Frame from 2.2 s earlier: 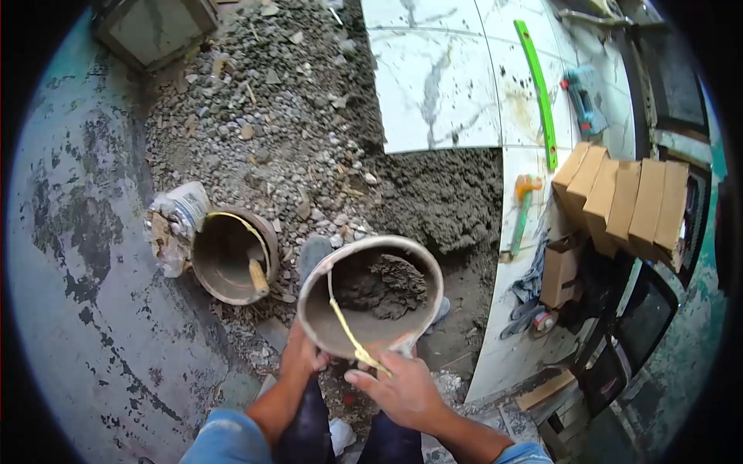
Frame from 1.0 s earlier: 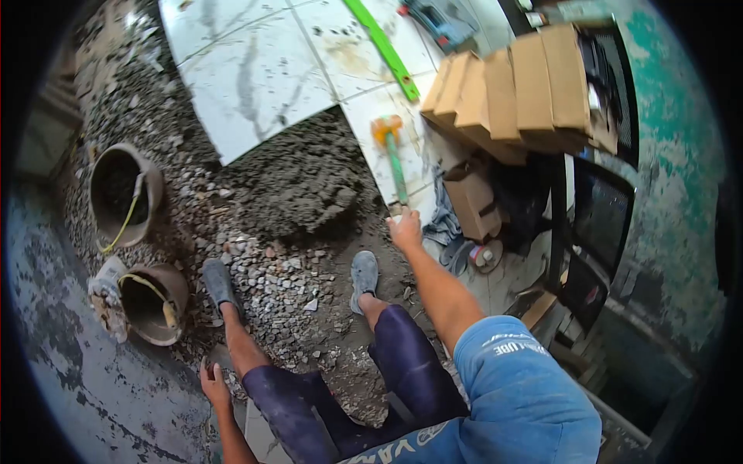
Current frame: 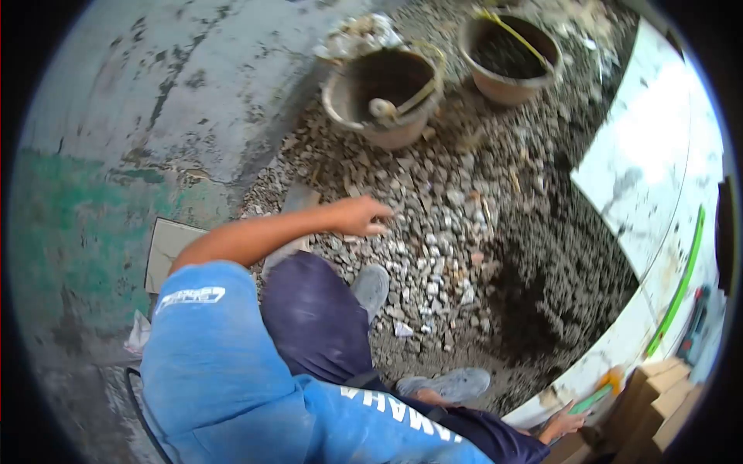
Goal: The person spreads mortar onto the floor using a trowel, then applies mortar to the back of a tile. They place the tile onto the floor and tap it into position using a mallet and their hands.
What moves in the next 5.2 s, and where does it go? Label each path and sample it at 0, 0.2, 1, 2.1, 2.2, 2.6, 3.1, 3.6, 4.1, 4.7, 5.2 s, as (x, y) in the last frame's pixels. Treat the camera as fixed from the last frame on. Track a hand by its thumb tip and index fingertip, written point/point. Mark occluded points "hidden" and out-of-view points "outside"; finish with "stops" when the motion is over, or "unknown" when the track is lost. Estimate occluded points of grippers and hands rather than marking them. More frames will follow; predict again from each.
steel trowel with wooden handle: (382, 109) (382, 109) (353, 75) (402, 171) (398, 153) (510, 266) (562, 298) (587, 277) (557, 322) (579, 249) (532, 291)
left hand: (384, 232)/(395, 218) (342, 155)/(338, 139) (331, 70)/(330, 58) (332, 110)/(345, 110) (340, 127)/(352, 125) (350, 144)/(364, 145) (474, 247)/(478, 237) (540, 237)/(534, 230) (523, 262)/(524, 252) (540, 202)/(538, 198) (527, 222)/(530, 219)
right hand: (574, 402)/(588, 412) (595, 363)/(618, 365) (446, 173)/(468, 157) (368, 217)/(379, 213) (382, 194)/(393, 185) (503, 315)/(518, 299) (566, 333)/(575, 333) (590, 306)/(595, 313) (550, 354)/(558, 360) (591, 280)/(592, 297) (540, 305)/(536, 326)

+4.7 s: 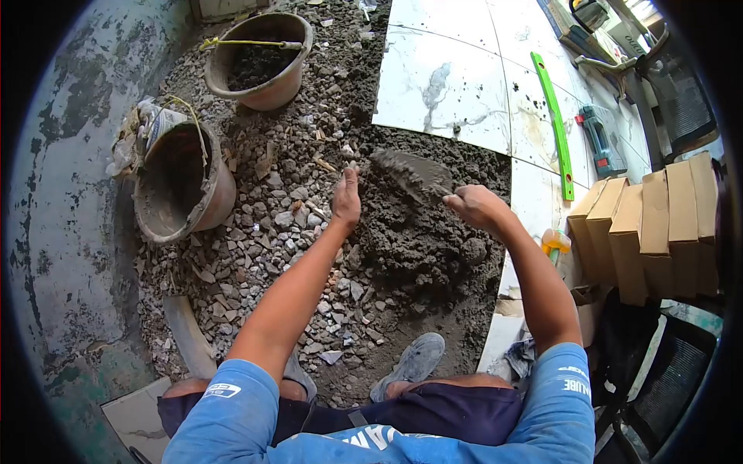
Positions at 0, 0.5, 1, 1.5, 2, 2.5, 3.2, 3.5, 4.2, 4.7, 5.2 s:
steel trowel with wooden handle: (420, 177) (402, 243) (392, 272) (443, 286) (415, 276) (407, 174) (422, 168) (407, 186) (471, 224) (458, 202) (494, 197)
left hand: (347, 169)/(351, 164) (350, 194)/(358, 187) (339, 214)/(350, 202) (348, 225)/(357, 211) (337, 223)/(346, 209) (338, 213)/(347, 200) (347, 154)/(349, 150) (349, 152)/(351, 150) (316, 217)/(319, 194) (286, 316)/(290, 252) (272, 415)/(270, 347)
right hand: (448, 196)/(463, 207) (416, 253)/(428, 273) (401, 287)/(404, 307) (444, 300)/(442, 318) (433, 302)/(443, 302) (434, 184)/(449, 184) (432, 171)/(444, 190) (417, 189)/(427, 207) (483, 249)/(491, 254) (471, 229)/(472, 234) (506, 218)/(507, 220)

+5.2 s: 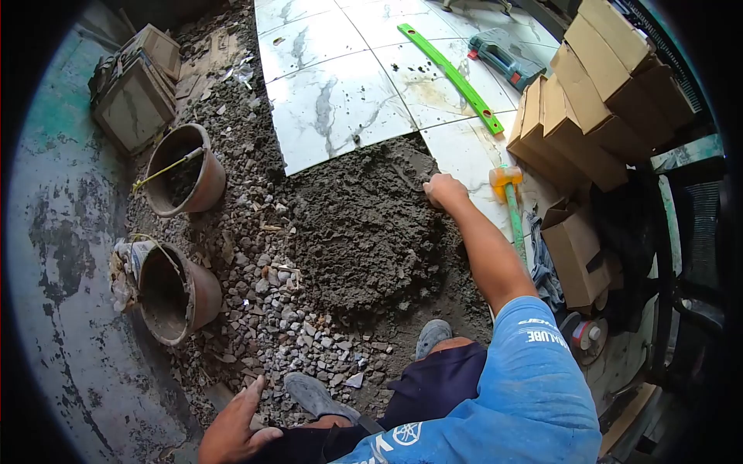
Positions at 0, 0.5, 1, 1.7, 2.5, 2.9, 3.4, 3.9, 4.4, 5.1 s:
steel trowel with wooden handle: (412, 176) (425, 178) (437, 168) (464, 217) (404, 254) (216, 247) (272, 234) (383, 147) (409, 156) (448, 148)
left hand: (277, 433)/(256, 381) (257, 429)/(238, 383) (258, 421)/(241, 374) (266, 420)/(240, 363) (260, 420)/(237, 369) (250, 457)/(227, 410) (236, 453)/(218, 408) (250, 433)/(232, 386) (246, 409)/(231, 370) (249, 386)/(240, 353)
right hand: (432, 188)/(437, 188) (446, 193)/(445, 188) (459, 180)/(461, 179) (479, 246)/(487, 241) (420, 296)/(429, 286) (216, 293)/(214, 285) (278, 268)/(289, 267) (408, 173)/(419, 169) (436, 165)/(439, 158) (470, 168)/(476, 163)

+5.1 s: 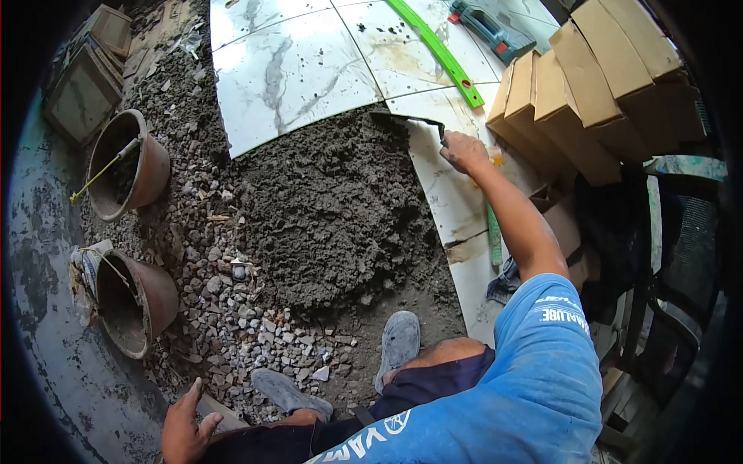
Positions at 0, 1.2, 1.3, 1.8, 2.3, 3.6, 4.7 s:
steel trowel with wooden handle: (419, 123) (420, 209) (429, 240) (341, 280) (311, 218) (379, 162) (403, 150)
left hand: (213, 417)/(198, 382) (219, 431)/(195, 390) (218, 437)/(198, 396) stops
right hand: (444, 147)/(451, 142) (451, 233)/(458, 226) (459, 263)/(465, 253) (377, 288)/(385, 277) (341, 233)/(358, 231) (410, 173)/(421, 170) (417, 154)/(424, 173)

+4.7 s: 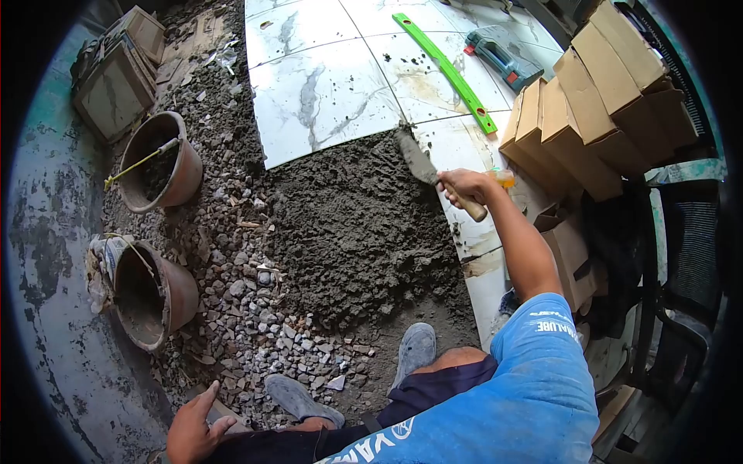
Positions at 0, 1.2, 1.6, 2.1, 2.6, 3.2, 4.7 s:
brown mortar bucket with yellow rope handle and grip: (159, 161) (159, 161) (159, 161) (159, 161) (159, 161) (159, 161) (145, 171)
near-empty brown bucket with thin yellow handle: (154, 295) (154, 295) (154, 295) (154, 295) (154, 295) (127, 318) (144, 379)
steel trowel with wooden handle: (426, 169) (442, 214) (451, 211) (347, 189) (349, 285) (213, 220) (331, 233)
left hand: (235, 426)/(214, 385) (226, 431)/(206, 385) (230, 420)/(212, 375) (235, 439)/(212, 400) (159, 371)/(160, 363) (112, 346)/(113, 349) (141, 191)/(154, 197)
right hand: (438, 173)/(444, 190) (457, 212)/(454, 228) (474, 232)/(473, 242) (356, 198)/(358, 211) (375, 286)/(388, 281) (253, 260)/(263, 240) (350, 300)/(366, 298)

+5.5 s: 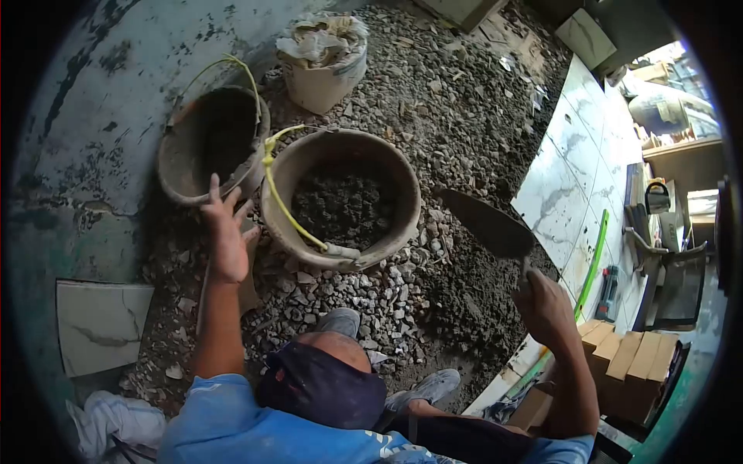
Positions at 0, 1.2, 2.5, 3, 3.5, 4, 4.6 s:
brown mortar bucket with yellow rope handle and grip: (340, 200) (402, 224) (397, 217) stops
steel trowel with wooden handle: (497, 232) (379, 243) (520, 392) (506, 374) (535, 317) (539, 297) (535, 335)
left hand: (205, 204)/(216, 178) (354, 239)/(361, 205) (474, 294)/(505, 258) (504, 402)/(541, 352) (461, 408)/(474, 357) (454, 400)/(474, 353) (442, 405)/(447, 350)
right hand: (521, 295)/(526, 278) (396, 277)/(402, 280) (505, 419)/(500, 427) (509, 395)/(513, 396) (547, 328)/(548, 331) (551, 309)/(552, 311) (544, 350)/(546, 360)

